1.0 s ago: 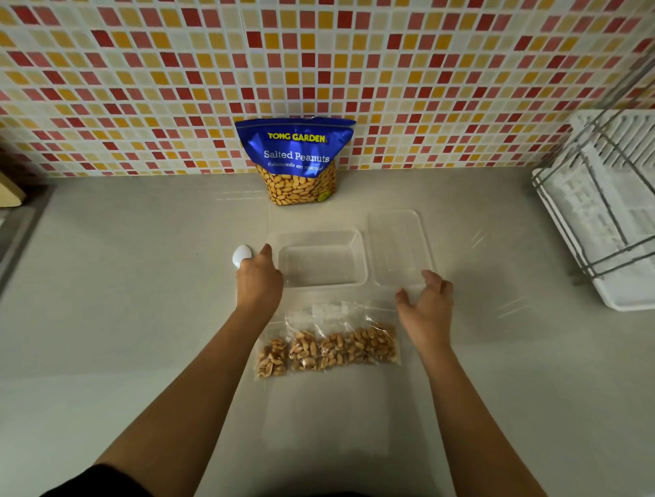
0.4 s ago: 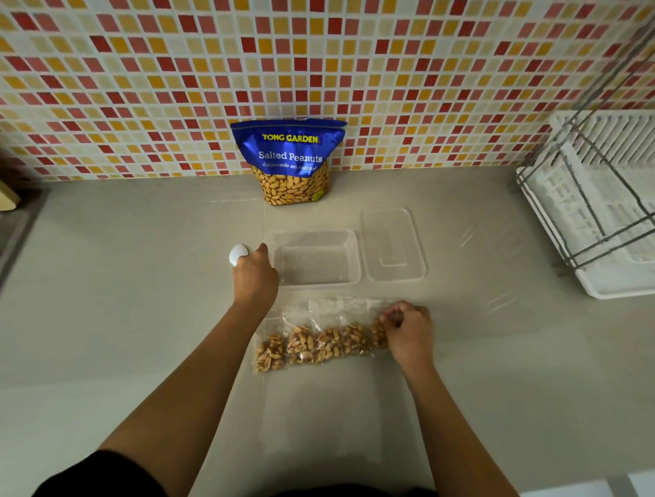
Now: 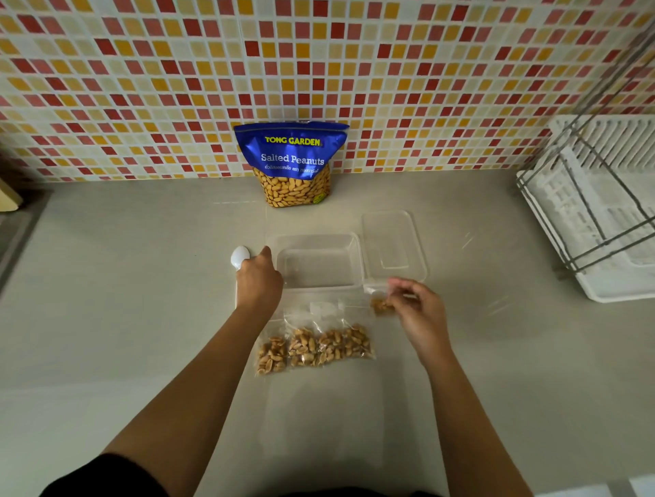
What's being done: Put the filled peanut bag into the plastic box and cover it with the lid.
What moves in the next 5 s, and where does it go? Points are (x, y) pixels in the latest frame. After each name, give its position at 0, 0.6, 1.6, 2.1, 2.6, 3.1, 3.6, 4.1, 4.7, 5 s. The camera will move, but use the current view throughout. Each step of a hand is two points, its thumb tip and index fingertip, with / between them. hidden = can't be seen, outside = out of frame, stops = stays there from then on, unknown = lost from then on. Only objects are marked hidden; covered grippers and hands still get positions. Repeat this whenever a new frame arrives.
small clear bag of peanuts: (381, 299) (327, 271) (332, 274) (332, 274) (332, 274) (332, 274) (332, 274) (332, 274) hidden hidden
small clear bag of peanuts: (357, 336) (357, 336) (358, 333) (382, 309) (316, 266) (317, 271) (316, 274) (316, 274) hidden hidden
small clear bag of peanuts: (271, 350) (271, 350) (275, 341) (263, 307) (294, 268) (295, 269) (291, 274) (291, 274) hidden hidden
small clear bag of peanuts: (301, 341) (301, 341) (301, 341) (301, 341) (301, 341) (301, 341) (301, 341) (299, 346) (292, 270) (302, 271)
small clear bag of peanuts: (329, 339) (329, 339) (329, 339) (329, 339) (329, 339) (329, 339) (329, 339) (333, 343) (336, 262) (326, 269)
left hand: (266, 271)/(269, 261) (264, 274)/(267, 261) (277, 348)/(263, 324) (269, 314)/(265, 295) (281, 270)/(284, 262) (283, 273)/(290, 272) (282, 280)/(287, 271) (301, 351)/(286, 323) (287, 275)/(274, 254) (289, 272)/(281, 253)
right hand: (388, 292)/(387, 278) (339, 268)/(334, 243) (354, 344)/(375, 329) (367, 321)/(368, 302) (323, 277)/(315, 254) (329, 279)/(323, 264) (339, 278)/(336, 271) (333, 355)/(334, 328) (341, 271)/(335, 248) (336, 276)/(327, 254)

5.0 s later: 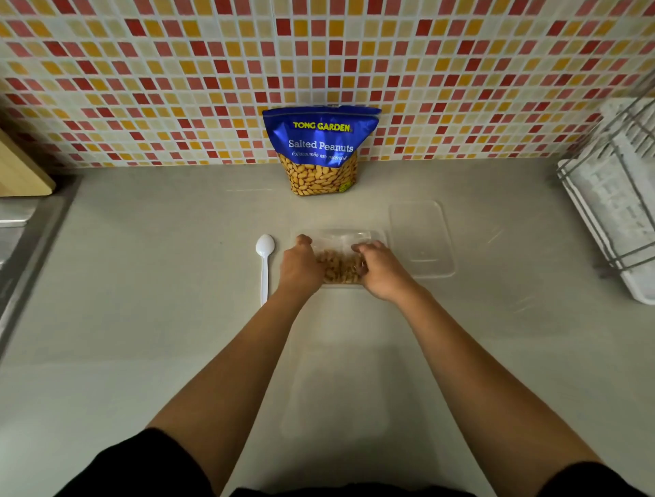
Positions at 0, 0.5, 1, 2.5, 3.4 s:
small clear bag of peanuts: (353, 260) (357, 261) (355, 273) stops
clear plastic lid: (422, 238) (422, 238) (422, 238) (348, 265) (339, 266)
clear plastic box: (342, 257) (342, 257) (334, 269) stops
left hand: (315, 262)/(307, 242) (316, 270)/(325, 243) (309, 270)/(308, 252) (293, 252)/(292, 245) (282, 277)/(289, 288)
right hand: (362, 268)/(353, 245) (355, 272)/(351, 251) (357, 269)/(361, 242) (391, 228)/(394, 224) (379, 242)/(382, 229)

